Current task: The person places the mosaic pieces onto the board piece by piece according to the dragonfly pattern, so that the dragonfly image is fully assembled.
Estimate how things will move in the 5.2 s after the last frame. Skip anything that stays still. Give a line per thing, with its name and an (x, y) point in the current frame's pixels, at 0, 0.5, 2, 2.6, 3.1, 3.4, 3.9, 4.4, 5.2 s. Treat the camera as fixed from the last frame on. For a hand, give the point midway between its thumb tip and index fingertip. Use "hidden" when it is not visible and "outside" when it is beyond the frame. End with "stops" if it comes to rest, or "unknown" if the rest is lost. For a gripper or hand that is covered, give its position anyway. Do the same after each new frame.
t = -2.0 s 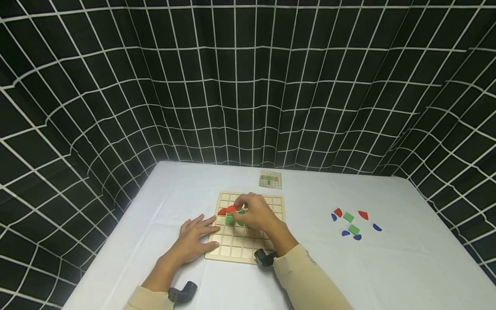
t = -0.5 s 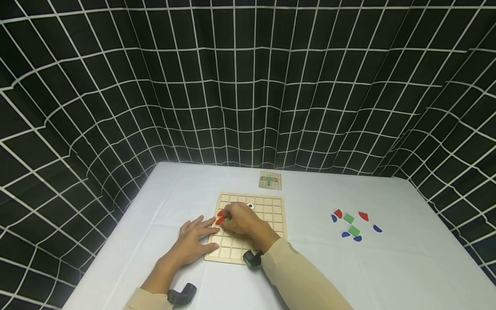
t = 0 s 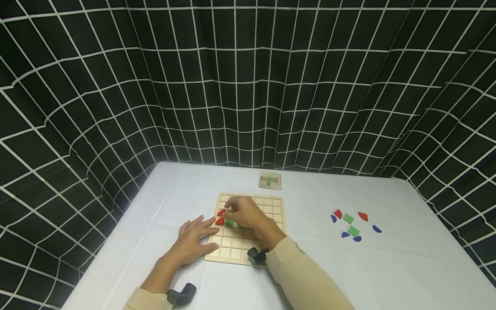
green square mosaic piece: (349, 219) (349, 219) (349, 219) (349, 219) (349, 219) (348, 218) (349, 219) (349, 216) (330, 201)
right hand: (228, 213) (248, 194) (347, 199) (358, 205) (357, 215) (355, 220) (356, 222) (355, 217) (336, 203)

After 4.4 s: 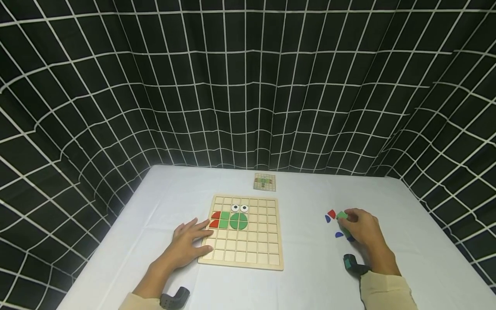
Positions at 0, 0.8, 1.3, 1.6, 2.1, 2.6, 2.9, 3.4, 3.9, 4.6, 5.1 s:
green square mosaic piece: (342, 215) (322, 201) (303, 198) (287, 197) (266, 197) (253, 200) (253, 206) (253, 216) stops
right hand: (348, 217) (328, 202) (309, 200) (292, 200) (271, 198) (259, 202) (258, 209) (257, 216) (256, 218) (264, 205) (291, 198)

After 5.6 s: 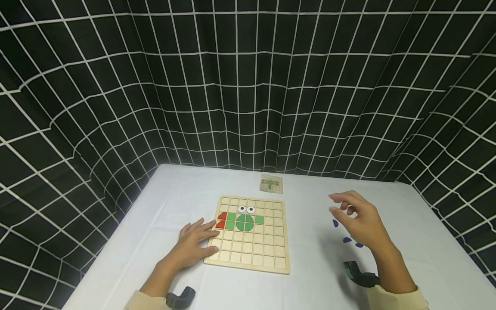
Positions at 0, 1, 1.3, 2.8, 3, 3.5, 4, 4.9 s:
green square mosaic piece: (357, 236) (357, 236) (356, 236) (356, 231) (356, 228) (347, 219) (337, 215) (289, 215)
right hand: (336, 204) (361, 230) (359, 235) (363, 231) (363, 228) (355, 220) (344, 217) (293, 215)

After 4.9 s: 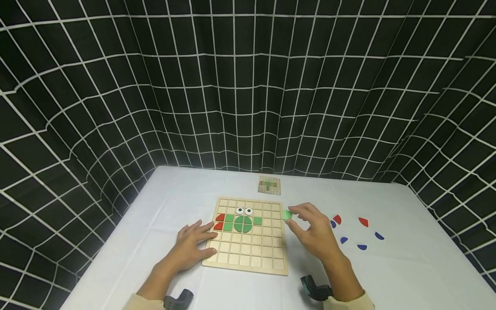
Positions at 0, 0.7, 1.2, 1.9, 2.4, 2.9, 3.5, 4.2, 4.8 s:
green square mosaic piece: (287, 215) (261, 216) (258, 222) (257, 228) stops
right hand: (291, 216) (266, 218) (262, 224) (261, 228) (264, 221) (284, 208) (333, 196) (345, 202) (342, 213)

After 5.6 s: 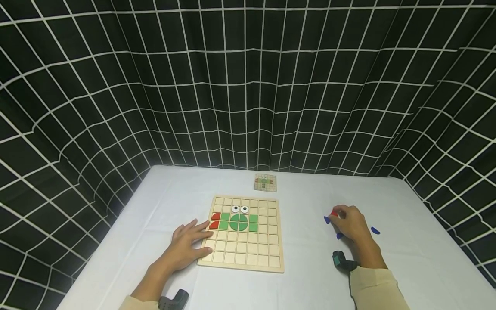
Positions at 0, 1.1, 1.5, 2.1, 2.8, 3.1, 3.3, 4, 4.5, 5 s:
red quarter-circle mosaic piece: (335, 213) (334, 214) (332, 213) (331, 212) (331, 214) (333, 213) (332, 211) (330, 209) (329, 204) (321, 200)
right hand: (337, 214) (337, 214) (335, 213) (334, 214) (333, 215) (334, 212) (335, 210) (338, 207) (339, 204) (331, 200)

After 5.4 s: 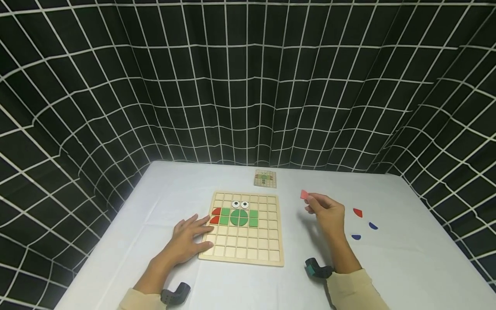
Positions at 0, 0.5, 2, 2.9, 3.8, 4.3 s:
red quarter-circle mosaic piece: (305, 195) (277, 199) (262, 215) stops
right hand: (314, 196) (285, 201) (269, 214) (274, 211) (340, 186) (375, 195)

